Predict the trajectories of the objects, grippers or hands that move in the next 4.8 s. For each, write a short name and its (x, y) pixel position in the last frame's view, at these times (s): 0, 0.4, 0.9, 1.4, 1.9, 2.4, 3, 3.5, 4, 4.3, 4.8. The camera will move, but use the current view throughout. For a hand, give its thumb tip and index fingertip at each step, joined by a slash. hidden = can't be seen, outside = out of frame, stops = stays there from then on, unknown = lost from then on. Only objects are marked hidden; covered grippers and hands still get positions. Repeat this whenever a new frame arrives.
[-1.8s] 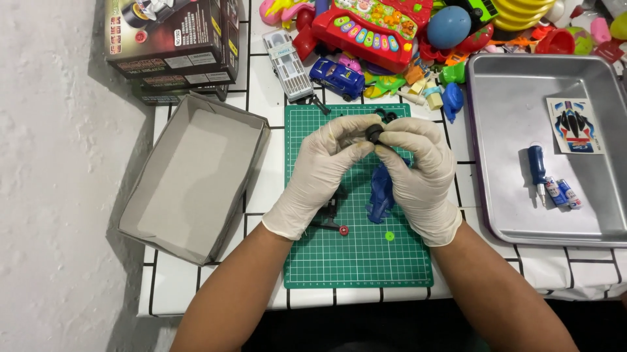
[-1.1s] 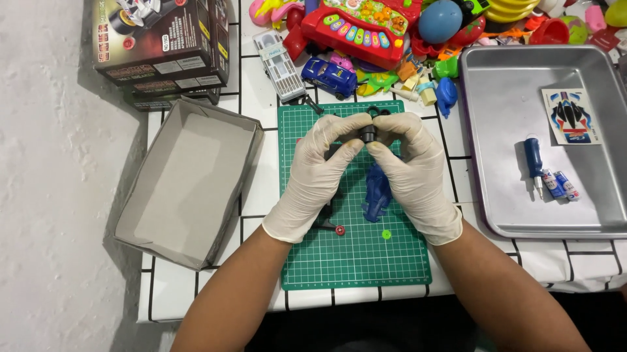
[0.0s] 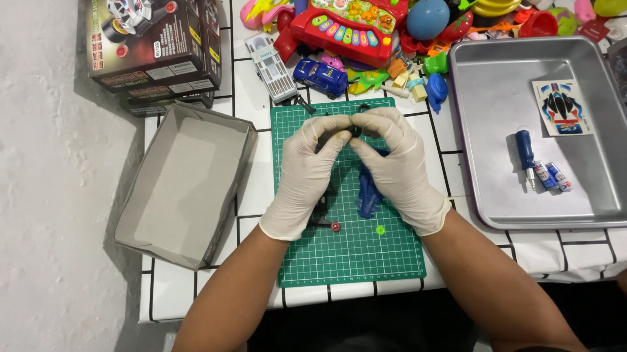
black toy wheel: (355, 130) (395, 109) hidden hidden hidden hidden hidden hidden hidden hidden hidden
black toy wheel: (373, 111) (373, 111) (386, 117) (371, 112) (342, 131) (347, 133) (347, 131) (349, 130) (353, 131) (352, 131) (343, 129)
black rubber tire ring: (363, 109) (364, 114) (350, 118) (335, 123) hidden hidden hidden hidden hidden hidden hidden
left hand: (349, 130)/(349, 118) (355, 129)/(366, 113) (356, 111)/(361, 106) (337, 130)/(339, 106) (342, 140)/(338, 115) (344, 140)/(342, 115) (345, 141)/(341, 115) (347, 139)/(341, 110) (348, 136)/(348, 117) (346, 133)/(348, 117) (339, 128)/(337, 116)
right hand: (345, 140)/(353, 114) (392, 114)/(395, 96) (373, 119)/(376, 106) (366, 115)/(369, 98) (344, 137)/(348, 119) (347, 134)/(356, 115) (350, 137)/(359, 127) (351, 135)/(359, 115) (355, 135)/(361, 119) (352, 139)/(359, 120) (346, 144)/(361, 99)

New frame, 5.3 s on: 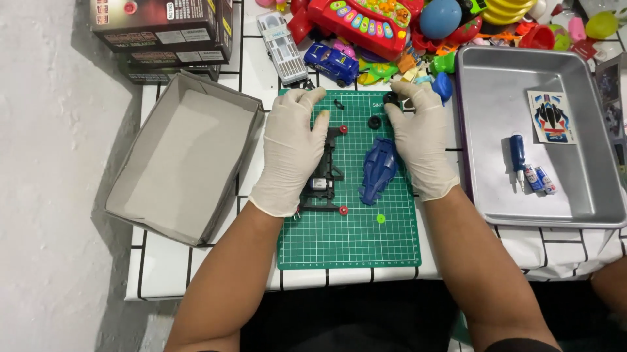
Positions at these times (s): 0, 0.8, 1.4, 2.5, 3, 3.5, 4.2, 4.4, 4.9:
black toy wheel: (391, 99) (379, 108) stops
black toy wheel: (394, 121) (394, 121) (394, 121) (394, 121) (394, 121) (394, 121) (395, 121) (410, 106) (376, 119)
thin metal axle: hidden (291, 200) (291, 200) (291, 200) (291, 200) (291, 200) (292, 210) (295, 210) (347, 115)
left hand: (325, 111)/(323, 93) (318, 150)/(321, 128) (309, 136)/(315, 128) (288, 203)/(295, 195) (280, 208)/(293, 208) (279, 201)/(295, 200) (285, 203)/(284, 206) (274, 200)/(284, 208) (337, 119)/(343, 102)
right hand: (387, 106)/(394, 85) (398, 118)/(371, 121) (404, 116)/(402, 98) (410, 111)/(397, 102) (413, 110)/(399, 99) (403, 113)/(392, 106) (396, 124)/(394, 110) (411, 109)/(404, 88) (371, 127)/(377, 109)

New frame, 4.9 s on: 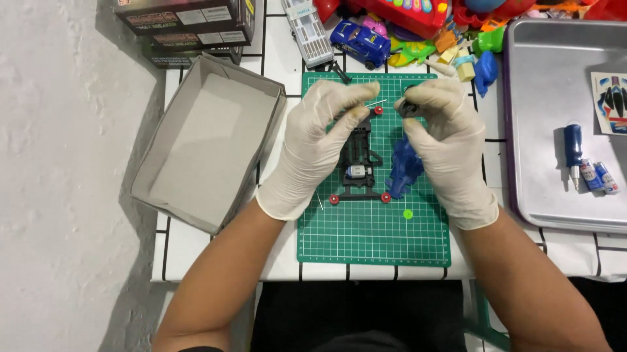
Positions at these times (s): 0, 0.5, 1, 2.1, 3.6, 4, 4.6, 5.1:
black toy wheel: (409, 108) (389, 122) (389, 120) (388, 124) (399, 118) (486, 84) (502, 79) (509, 79)
black toy car chassis with red rollers: (358, 156) (358, 156) (358, 156) (358, 156) (358, 156) (362, 162) (346, 174) (347, 181)
thin metal axle: (375, 103) (374, 120) (375, 122) (376, 127) (377, 120) (457, 76) (474, 69) (476, 69)
left hand: (364, 108)/(372, 89) (364, 118)/(373, 114) (366, 119)/(371, 111) (367, 122)/(373, 117) (362, 120)/(366, 126) (350, 147)/(381, 140) (329, 191)/(353, 147) (332, 204)/(356, 157)
right hand: (402, 117)/(410, 97) (390, 131)/(396, 90) (393, 126)/(389, 107) (389, 134)/(391, 114) (398, 126)/(401, 102) (487, 91)/(495, 69) (502, 86)/(511, 64) (507, 84)/(523, 61)

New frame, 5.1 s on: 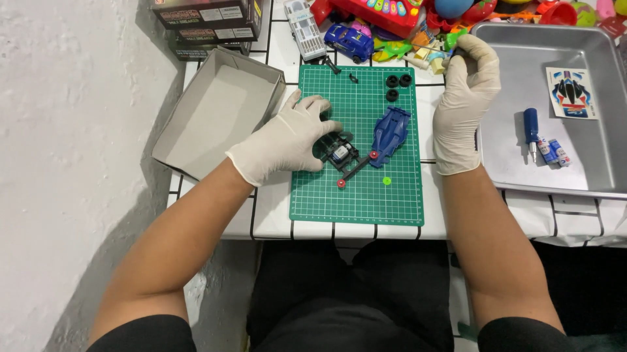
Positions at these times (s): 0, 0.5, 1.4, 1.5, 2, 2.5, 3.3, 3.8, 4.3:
black toy wheel: (458, 55) (452, 61) (394, 204) (394, 203) (389, 198) (389, 193) (408, 209) (411, 220) (427, 219)
black toy car chassis with red rollers: (333, 147) (324, 149) (336, 168) (338, 167) (345, 166) (356, 175) (375, 196) (381, 200) (389, 205)
thin metal axle: (434, 49) (413, 98) (374, 186) (375, 186) (376, 180) (377, 173) (396, 192) (403, 199) (417, 198)
blue toy car body shell: (389, 135) (386, 123) stops
left hand: (320, 167)/(341, 127) (338, 174)/(312, 127) (354, 192)/(327, 145) (356, 193)/(328, 146) (344, 191)/(331, 145) (349, 195)/(348, 154) (364, 225)/(370, 184) (365, 215)/(374, 184) (367, 167)/(379, 165)
right hand: (457, 58)/(465, 38) (451, 64)/(457, 46) (386, 207)/(404, 193) (385, 206)/(402, 193) (378, 201)/(397, 188) (378, 195)/(395, 188) (400, 211)/(412, 204) (400, 216)/(419, 213) (416, 215)/(434, 216)

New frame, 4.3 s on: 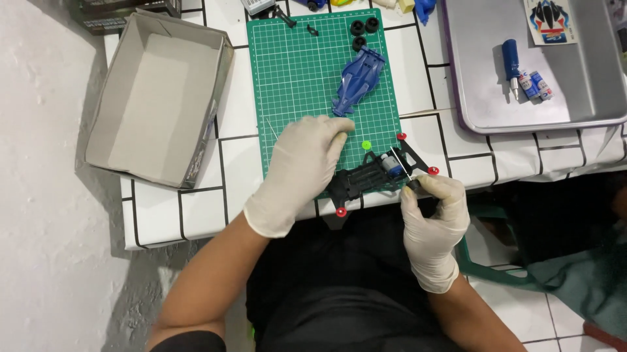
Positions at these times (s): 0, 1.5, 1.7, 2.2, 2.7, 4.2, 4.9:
black toy wheel: (414, 185) (379, 160) (383, 160) (385, 157) (384, 155) (333, 41) (337, 51)
black toy car chassis with red rollers: (372, 176) (340, 159) (342, 158) (345, 160) (346, 161) (305, 81) (305, 87)
thin metal axle: (401, 163) (361, 148) (366, 147) (366, 144) (365, 145) (305, 47) (309, 57)
small green gear: (366, 145) (343, 127) (344, 127) (348, 129) (348, 131) (284, 56) (287, 61)
left hand: (342, 137)/(355, 132) (342, 130)/(345, 127) (343, 130)/(347, 124) (347, 132)/(352, 128) (344, 130)/(349, 126) (285, 59)/(279, 44) (290, 62)/(283, 48)
right hand: (402, 182)/(422, 180) (372, 163)/(379, 152) (375, 161)/(384, 152) (377, 160)/(387, 148) (377, 159)/(387, 148) (329, 53)/(335, 20) (332, 59)/(333, 33)

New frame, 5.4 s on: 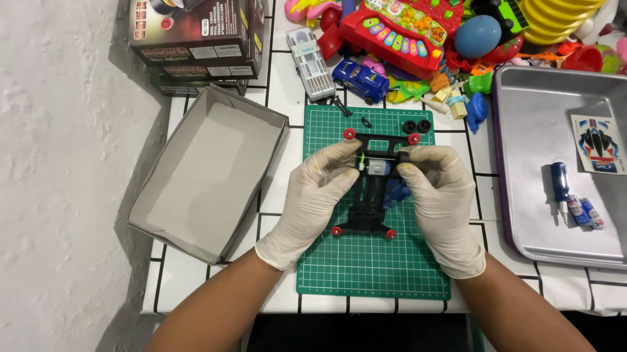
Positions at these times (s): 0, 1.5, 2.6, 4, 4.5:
black toy wheel: (404, 159) (390, 176) (377, 196) (376, 211) (384, 219)
black toy car chassis with red rollers: (371, 185) (373, 125) (364, 148) (360, 168) (345, 199)
thin metal axle: (379, 158) (398, 155) (391, 176) (387, 189) (384, 195)
small green gear: (362, 158) (410, 131) (403, 154) (398, 165) (384, 173)
left hand: (361, 172)/(357, 142) (349, 173)/(348, 127) (394, 202)/(387, 174) (393, 214)/(387, 149) (385, 209)/(380, 145)
right hand: (403, 164)/(415, 154) (413, 150)/(411, 143) (392, 176)/(401, 165) (378, 188)/(387, 175) (388, 200)/(378, 177)

